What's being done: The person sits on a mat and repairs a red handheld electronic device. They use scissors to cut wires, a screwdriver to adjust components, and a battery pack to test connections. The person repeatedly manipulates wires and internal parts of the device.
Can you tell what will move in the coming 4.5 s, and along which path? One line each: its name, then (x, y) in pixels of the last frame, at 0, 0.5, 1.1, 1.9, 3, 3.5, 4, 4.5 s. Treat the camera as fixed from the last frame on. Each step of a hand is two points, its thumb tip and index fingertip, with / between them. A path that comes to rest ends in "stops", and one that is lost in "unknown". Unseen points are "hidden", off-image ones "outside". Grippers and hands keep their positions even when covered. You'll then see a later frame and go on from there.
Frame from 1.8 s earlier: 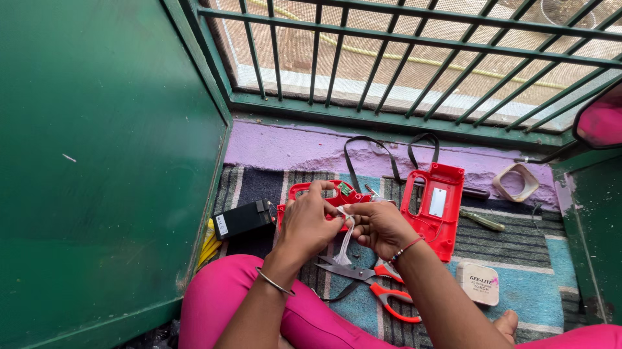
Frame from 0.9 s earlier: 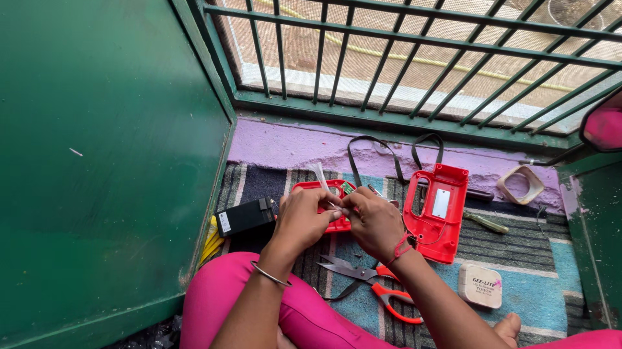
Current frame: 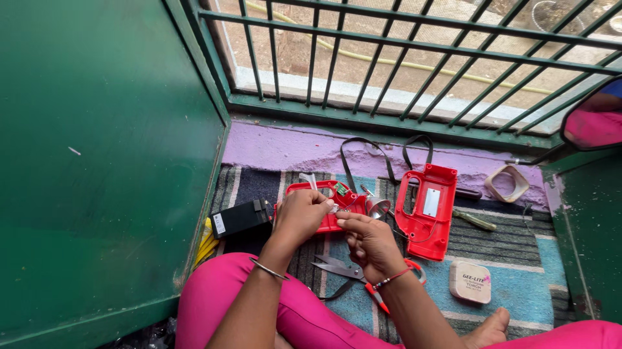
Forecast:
white translucent plastic strip: (332, 207) (331, 213) (331, 209) (342, 212) (331, 196) (321, 191) (331, 207) (330, 207)
right hand: (344, 221)/(340, 217) (338, 212)/(346, 226) (337, 210)/(341, 224) (368, 203)/(364, 205) (341, 200)/(350, 191) (336, 212)/(335, 206) (340, 213)/(338, 207) (334, 219)/(331, 212)

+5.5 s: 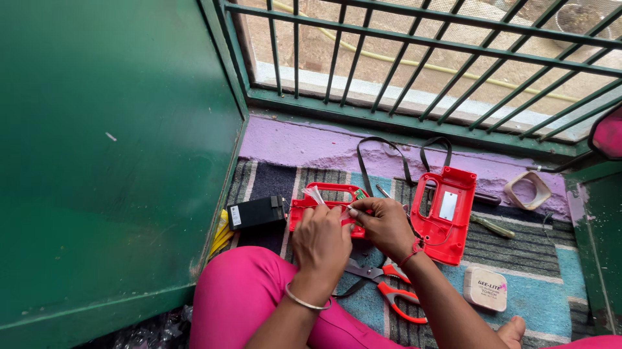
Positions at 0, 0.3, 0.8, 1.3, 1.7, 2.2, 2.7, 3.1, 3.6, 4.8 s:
white translucent plastic strip: (328, 202) (346, 210) (355, 218) (346, 218) (345, 219) (351, 208) (351, 218) (349, 196) (349, 202) (352, 219)
left hand: (351, 225)/(338, 211) (351, 222)/(340, 225) (350, 193)/(347, 207) (341, 193)/(341, 218) (352, 226)/(340, 221) (353, 204)/(347, 214) (345, 202)/(341, 213) (340, 207)/(353, 198) (349, 219)/(356, 207) (349, 215)/(344, 213)
right hand: (352, 212)/(351, 209) (351, 215)/(350, 210) (360, 214)/(356, 210) (352, 215)/(350, 198) (352, 212)/(352, 209) (354, 216)/(355, 216) (353, 214)/(354, 210) (354, 215)/(371, 199) (361, 216)/(353, 207) (363, 226)/(363, 231)

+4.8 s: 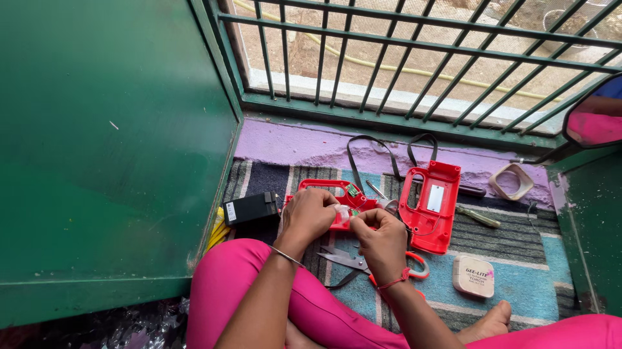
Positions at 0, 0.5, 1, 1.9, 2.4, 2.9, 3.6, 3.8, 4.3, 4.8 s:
white translucent plastic strip: (343, 212) (355, 206) (342, 213) (354, 200) (347, 197) (341, 205) (341, 222) (340, 220) (344, 223) (339, 196)
left hand: (340, 209)/(336, 207) (340, 207)/(337, 206) (335, 209)/(334, 211) (344, 212)/(338, 207) (337, 205)/(342, 195) (341, 202)/(334, 201) (342, 215)/(338, 214) (342, 213)/(338, 217) (343, 220)/(342, 214) (340, 213)/(337, 203)
right hand: (353, 218)/(354, 223) (367, 201)/(358, 201) (345, 218)/(341, 194) (346, 200)/(352, 201) (348, 194)/(356, 195) (345, 217)/(349, 213) (339, 231)/(336, 224) (329, 233)/(339, 214) (346, 230)/(350, 235) (342, 200)/(346, 196)

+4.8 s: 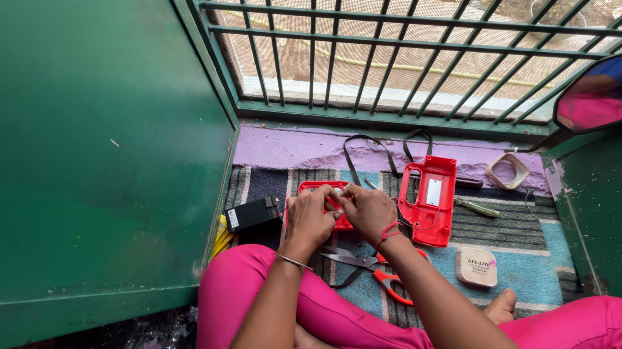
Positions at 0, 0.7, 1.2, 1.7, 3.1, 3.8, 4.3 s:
white translucent plastic strip: (338, 196) (335, 197) (342, 209) (337, 208) (341, 213) (340, 200) (336, 203)
left hand: (341, 213)/(336, 203) (334, 206)/(335, 201) (341, 217)/(330, 215) (337, 210)/(330, 210) (341, 222)/(340, 218) (338, 200)/(336, 201) (330, 200)/(326, 202)
right hand: (341, 200)/(345, 196) (343, 210)/(341, 201) (346, 209)/(345, 207) (348, 214)/(342, 207) (345, 210)/(344, 208) (352, 214)/(344, 210) (348, 209)/(345, 208)

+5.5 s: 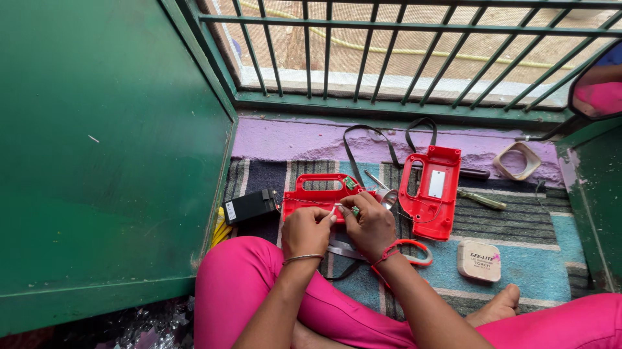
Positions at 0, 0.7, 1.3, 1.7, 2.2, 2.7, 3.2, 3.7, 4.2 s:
orange-handled scissors: (372, 257) (372, 257) (376, 259) (377, 266) (389, 277) (357, 285) (355, 279) stops
left hand: (335, 214)/(331, 216) (323, 209)/(324, 205) (330, 209)/(332, 218) (331, 213)/(333, 218) stops
right hand: (342, 207)/(344, 203) (343, 208)/(343, 204) (397, 255)/(394, 235) (403, 279)/(403, 254) (397, 290)/(401, 291) (363, 283)/(361, 307) (358, 278)/(358, 299) (354, 278)/(361, 296) (360, 273)/(359, 294)

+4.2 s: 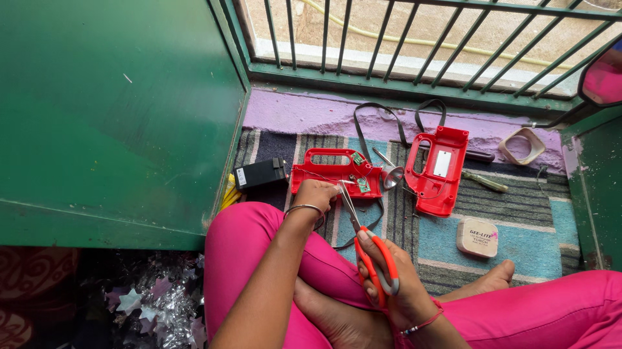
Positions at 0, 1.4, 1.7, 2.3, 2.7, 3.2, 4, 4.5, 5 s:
white translucent plastic strip: (339, 186) (340, 187) (340, 187) (343, 190) (342, 189) (342, 184) (347, 175) (344, 182) (344, 180)
orange-handled scissors: (363, 234) (358, 223) (358, 220) (408, 240) stops
left hand: (339, 188)/(341, 191) (339, 189)/(342, 193) (339, 188)/(343, 192) (334, 186)/(335, 196) (336, 186)/(334, 199) (345, 187)/(338, 193) (349, 174)/(341, 178) (343, 191)/(346, 188) (337, 164)/(332, 163)
right hand: (366, 235)/(363, 256) (361, 220)/(360, 242) (361, 219)/(363, 241) (385, 216)/(385, 208) (343, 191)/(345, 192) (350, 182)/(348, 180) (350, 187)/(351, 180) (349, 179)/(347, 178) (348, 181)/(350, 181)

